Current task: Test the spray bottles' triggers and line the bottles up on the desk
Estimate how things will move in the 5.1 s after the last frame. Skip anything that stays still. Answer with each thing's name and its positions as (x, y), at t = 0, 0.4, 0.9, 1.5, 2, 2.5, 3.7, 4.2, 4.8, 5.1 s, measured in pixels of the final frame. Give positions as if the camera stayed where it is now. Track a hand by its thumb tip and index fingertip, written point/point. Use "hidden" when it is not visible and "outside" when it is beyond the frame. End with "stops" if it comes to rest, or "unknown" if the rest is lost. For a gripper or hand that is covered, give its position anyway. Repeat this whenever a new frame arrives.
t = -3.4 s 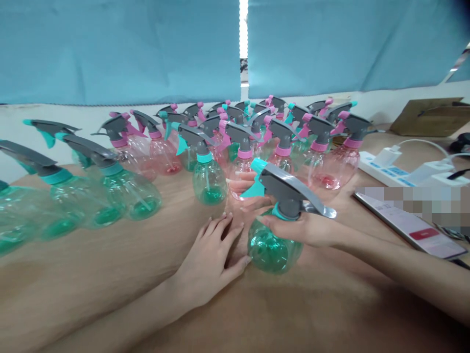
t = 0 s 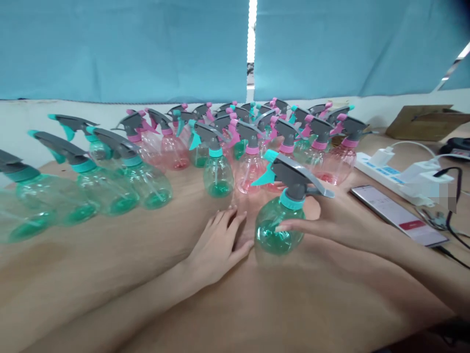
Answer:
green spray bottle with grey and teal trigger: (284, 214) (260, 210) (187, 188) (183, 179) (182, 177) (182, 173) stops
green spray bottle with grey and teal trigger: (217, 166) (217, 166) (217, 166) (217, 166) (217, 166) (217, 166) (216, 170) (220, 185) (228, 188) (226, 188)
left hand: (250, 241)/(246, 216) (220, 261)/(218, 234) (181, 277)/(192, 258) (180, 279)/(193, 259) (179, 278)/(191, 260) (178, 276)/(190, 259) (173, 258)/(182, 245) (178, 206)/(166, 189) (190, 194)/(169, 177) (193, 192)/(167, 179)
right hand: (281, 224)/(280, 195) (253, 222)/(260, 202) (172, 194)/(182, 176) (166, 180)/(182, 171) (170, 180)/(182, 158) (196, 156)/(201, 155) (199, 142)/(219, 153) (204, 154)/(236, 158) (223, 201)/(226, 173) (219, 200)/(221, 172)

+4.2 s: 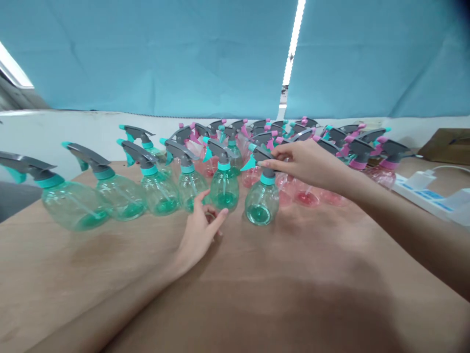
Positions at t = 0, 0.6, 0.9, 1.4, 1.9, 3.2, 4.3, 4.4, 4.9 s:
green spray bottle with grey and teal trigger: (264, 192) (267, 196) (266, 195) (267, 196) (267, 197) (334, 230) (330, 224) (332, 222) (332, 226)
left hand: (226, 208)/(212, 192) (232, 199)/(212, 181) (236, 197)/(209, 183) (233, 194)/(205, 183) (231, 198)/(206, 181) unknown
right hand: (261, 163)/(291, 169) (271, 207)/(269, 182) (269, 206)/(266, 180) (270, 207)/(267, 182) (271, 207)/(267, 182) (319, 198)/(310, 186) (314, 205)/(324, 207) (318, 201)/(330, 207) (324, 199)/(320, 207)

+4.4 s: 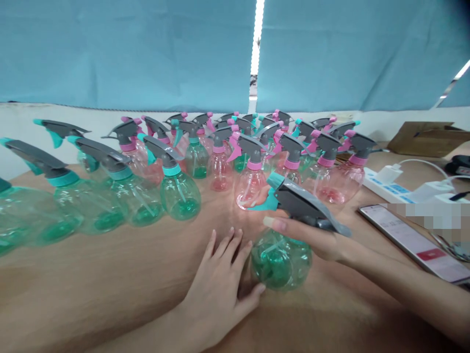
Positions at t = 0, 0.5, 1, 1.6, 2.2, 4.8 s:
right hand: (263, 223)/(282, 226) (276, 216)/(276, 223) (267, 216)/(254, 216) (267, 221)/(252, 200) (268, 218)/(252, 201) (275, 221)/(288, 241)

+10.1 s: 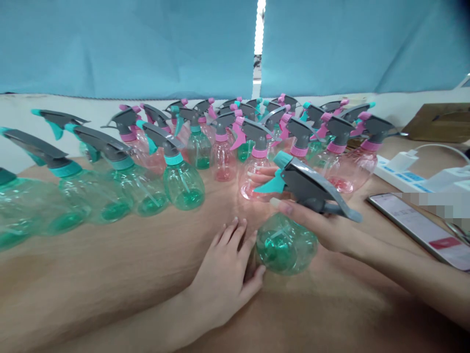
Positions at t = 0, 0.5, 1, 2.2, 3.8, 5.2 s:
right hand: (269, 202)/(267, 212) (275, 212)/(283, 216) (283, 207)/(290, 213) (282, 204)/(279, 208) unknown

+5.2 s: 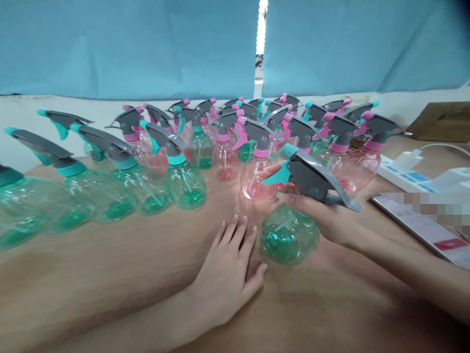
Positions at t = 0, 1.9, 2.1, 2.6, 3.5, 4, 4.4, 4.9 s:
green spray bottle with grey and teal trigger: (294, 221) hidden (296, 222) (302, 228) (224, 190) (218, 179) (219, 176) (218, 173)
left hand: (264, 267)/(256, 229) (262, 266)/(256, 229) (261, 265)/(255, 227) (262, 262)/(255, 226) (219, 273)/(223, 250) stops

